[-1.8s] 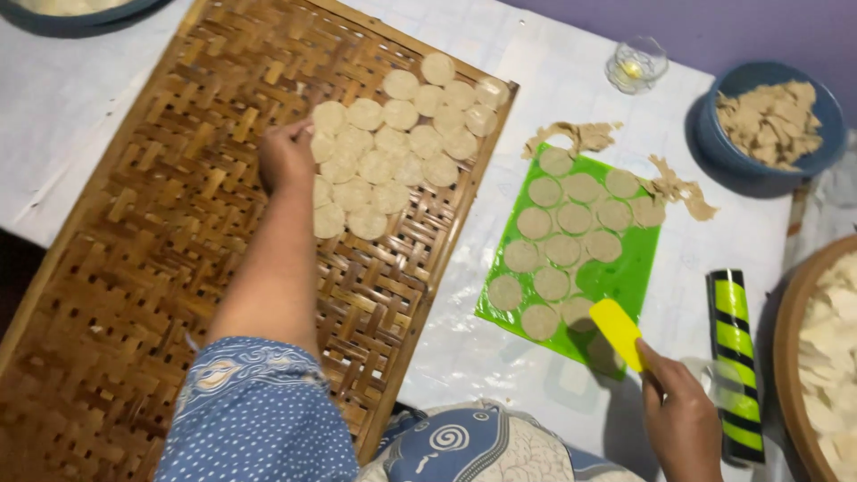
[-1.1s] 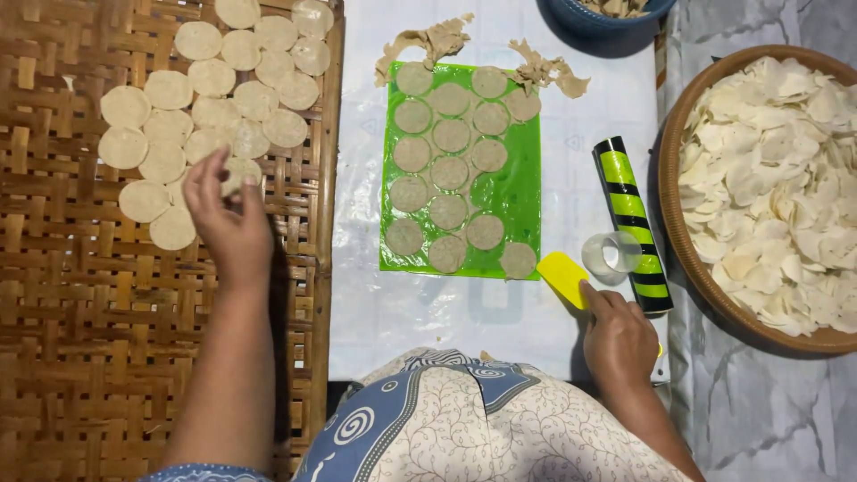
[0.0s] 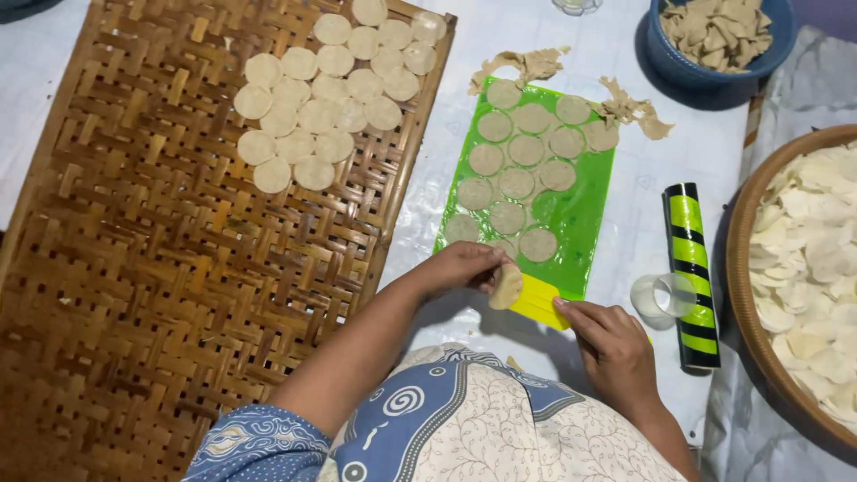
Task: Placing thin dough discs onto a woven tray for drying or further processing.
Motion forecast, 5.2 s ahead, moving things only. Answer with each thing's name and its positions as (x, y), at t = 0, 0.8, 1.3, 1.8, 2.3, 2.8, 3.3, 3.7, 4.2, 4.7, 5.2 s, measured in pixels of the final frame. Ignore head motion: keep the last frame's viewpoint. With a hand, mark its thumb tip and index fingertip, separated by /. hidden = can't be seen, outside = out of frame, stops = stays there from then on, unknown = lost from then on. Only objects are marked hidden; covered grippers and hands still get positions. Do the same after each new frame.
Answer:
yellow spatula: (540, 301) (526, 294) (530, 298) (528, 295) (595, 277) (558, 283) (558, 261) (518, 277) (521, 271) (527, 273) (532, 268)
thin dough disc: (505, 285) (266, 140) (249, 121) (237, 123) stops
thin dough disc: (538, 245) (538, 245) (538, 245) (538, 245) (538, 245) (538, 245) (540, 234) (485, 259) (373, 177) (388, 145) (382, 141)
left hand: (499, 256)/(508, 269) (249, 155)/(251, 147) (239, 120)/(246, 119) (221, 128)/(226, 128) (283, 163)/(250, 130) (411, 218)/(402, 185) (468, 241)/(479, 231) (474, 249)/(480, 251) (384, 177)/(385, 167) (378, 141)/(382, 137) (369, 134)/(369, 133)
right hand: (577, 330)/(557, 303) (566, 324)/(547, 296) (571, 331)/(551, 301) (566, 327)/(548, 297) (619, 321)/(614, 289) (593, 322)/(574, 294) (579, 295)/(573, 263) (561, 316)/(537, 279) (555, 309)/(541, 278) (565, 317)/(547, 279) (568, 313)/(553, 276)

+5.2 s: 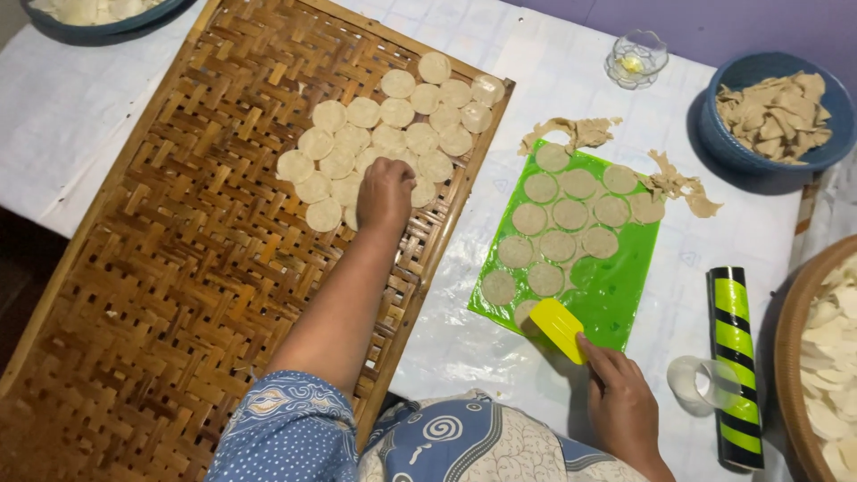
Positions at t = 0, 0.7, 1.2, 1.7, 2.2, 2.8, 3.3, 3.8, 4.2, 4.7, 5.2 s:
yellow spatula: (560, 329) (620, 277) (610, 265) (570, 284) (541, 302) (550, 303) (568, 301) (654, 255) (659, 229) (670, 225) (585, 274)
thin dough disc: (600, 242) (600, 242) (600, 235) (547, 257) (515, 281) (458, 204) (446, 193) (450, 184) stops
thin dough disc: (645, 208) (645, 208) (645, 208) (645, 208) (645, 208) (645, 208) (645, 208) (645, 208) (645, 208) (672, 191) (560, 244)
left hand: (409, 182)/(409, 181) (484, 289)/(494, 282) (474, 294)/(485, 290) (479, 255)/(509, 268) (501, 278)/(501, 272) (452, 202)/(451, 195) (428, 184)/(426, 187) (481, 241)/(484, 215) (478, 273)/(485, 258) (475, 266)/(481, 254) (525, 257)/(534, 252)
right hand: (594, 380)/(581, 341) (642, 316)/(634, 287) (624, 297)/(622, 272) (597, 319)/(586, 288) (574, 343)/(560, 306) (582, 349)/(569, 310) (599, 348)/(587, 312) (659, 286)/(665, 263) (664, 250)/(670, 239) (672, 254)/(681, 235) (604, 312)/(601, 280)

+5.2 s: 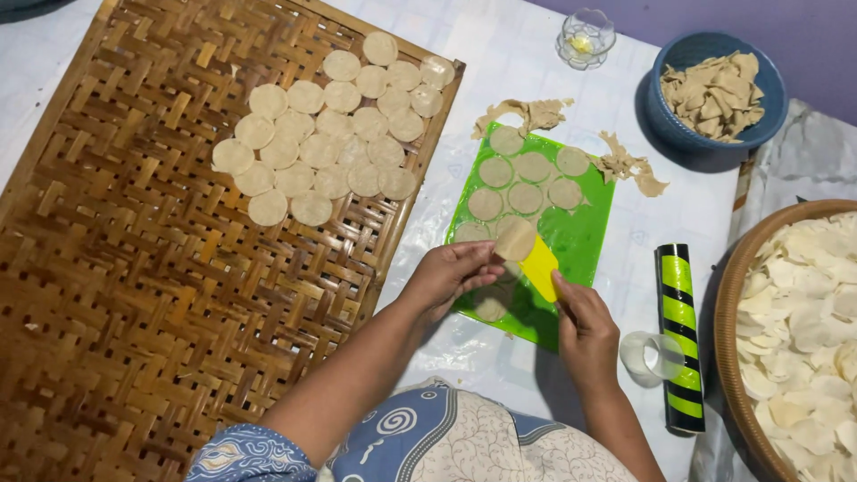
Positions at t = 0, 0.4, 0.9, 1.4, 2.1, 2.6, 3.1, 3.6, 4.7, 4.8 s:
yellow spatula: (541, 268) (546, 275) (523, 287) (513, 290) (524, 289) (528, 287) (611, 237) (600, 217) (593, 235) (597, 224)
thin dough disc: (514, 240) (523, 245) (493, 269) (482, 272) (429, 161) (422, 150) (425, 139) stops
left hand: (483, 252)/(492, 247) (472, 274)/(478, 269) (458, 262)/(476, 270) (470, 266)/(471, 259) (420, 156)/(422, 151) (408, 141)/(411, 140) (451, 209)/(452, 180) (443, 243)/(449, 229) stops
right hand: (559, 304)/(555, 273) (564, 316)/(560, 285) (551, 326)/(539, 294) (547, 332)/(531, 295) (555, 332)/(545, 297) (558, 329)/(549, 295) (622, 281)/(624, 249) (614, 254)/(612, 225) (608, 272)/(607, 246) (611, 261)/(613, 236)

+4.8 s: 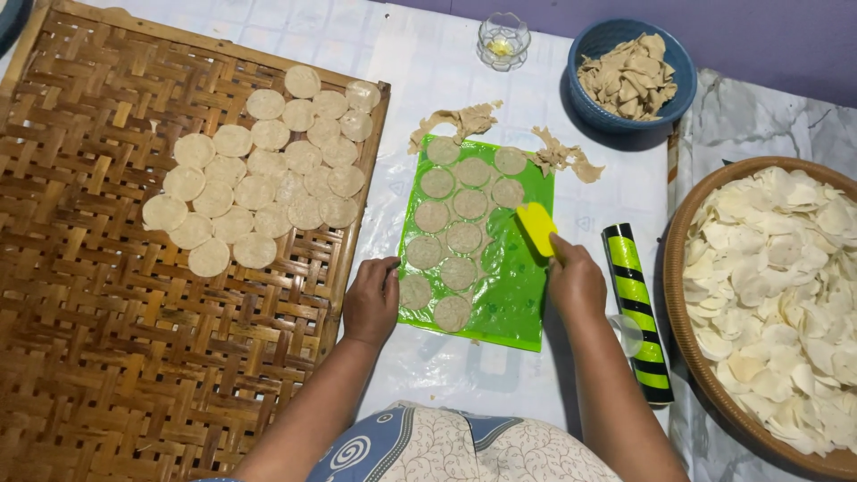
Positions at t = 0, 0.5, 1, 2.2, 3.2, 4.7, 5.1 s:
yellow spatula: (538, 229) (562, 187) (557, 181) (533, 204) (452, 271) (540, 197) (523, 183)
thin dough disc: (508, 193) (508, 193) (508, 193) (514, 183) (376, 260) (339, 246) (328, 242)
left hand: (393, 274)/(397, 262) (393, 275)/(399, 262) (392, 277)/(398, 265) (391, 279)/(398, 266) (378, 256)/(380, 247) (345, 254)/(338, 232) (395, 258)/(393, 238)
right hand: (558, 262)/(556, 238) (572, 212)/(569, 201) (562, 203)/(555, 211) (552, 238)/(545, 218) (497, 304)/(476, 278) (569, 216)/(553, 207) (550, 217)/(536, 194)

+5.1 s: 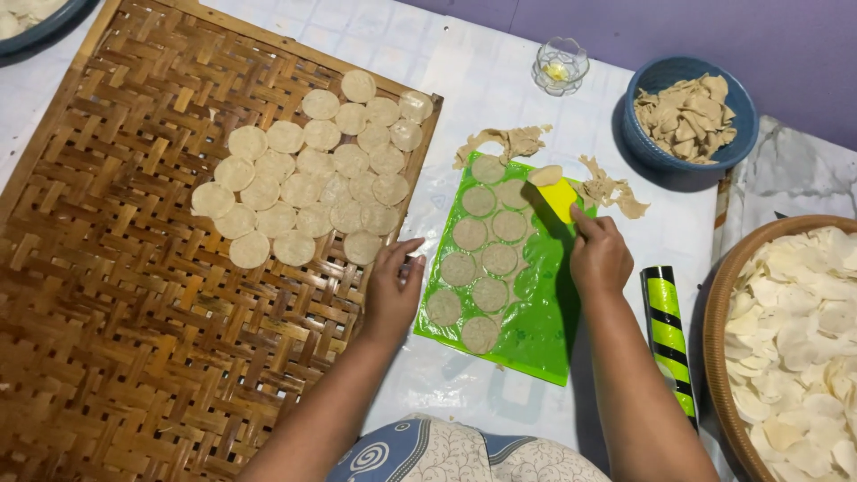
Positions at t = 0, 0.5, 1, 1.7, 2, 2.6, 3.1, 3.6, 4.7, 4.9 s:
yellow spatula: (560, 199) (467, 293) (466, 290) (473, 297) (484, 289) (577, 227) (547, 216) (569, 262) (621, 196) (599, 190)
thin dough disc: (545, 175) (436, 278) (346, 261) (342, 239) (339, 237) (330, 236) stops
strip of dough trimming: hidden hidden hidden (534, 198) (534, 198) (534, 198) (532, 192) (536, 242) (595, 173) (581, 175)
left hand: (423, 262)/(424, 241) (424, 267)/(433, 269) (355, 257)/(353, 247) (329, 234)/(323, 218) (324, 236)/(324, 237) (413, 282)/(412, 271) (417, 290)/(422, 284) stops
right hand: (584, 238)/(572, 212) (511, 326)/(487, 297) (507, 330)/(489, 300) (514, 336)/(496, 307) (523, 330)/(506, 301) (598, 261)/(594, 241) (564, 245)/(565, 232) (590, 299)/(589, 279) (628, 238)/(635, 213) (620, 233)/(610, 208)

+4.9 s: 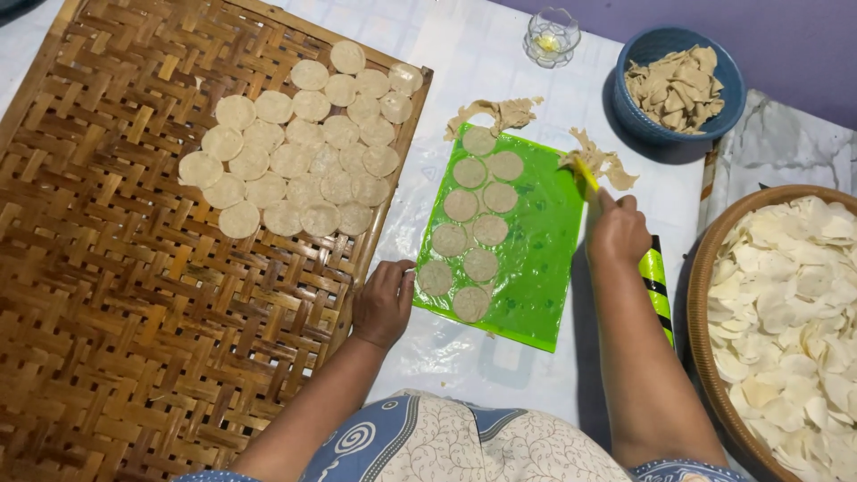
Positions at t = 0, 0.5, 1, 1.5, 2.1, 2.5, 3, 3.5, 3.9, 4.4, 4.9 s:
yellow spatula: (588, 177) (567, 249) (509, 306) (515, 291) (510, 306) (551, 293) (534, 299) (501, 307) (554, 279) (528, 335) (506, 327)
strip of dough trimming: (570, 161) (557, 185) stops
small dough scrap: hidden hidden hidden (484, 299) (491, 287) (493, 289) (493, 289) (490, 285) (547, 261) (556, 262) (556, 262)
right hand: (608, 219)/(598, 194) (585, 286)/(581, 265) (533, 333)/(530, 322) (540, 320)/(537, 307) (526, 346)/(526, 327) (559, 335)/(561, 316) (548, 341)/(548, 321) (522, 344)/(514, 324) (566, 330)/(568, 296) (562, 372)/(543, 351) (537, 359)/(522, 344)

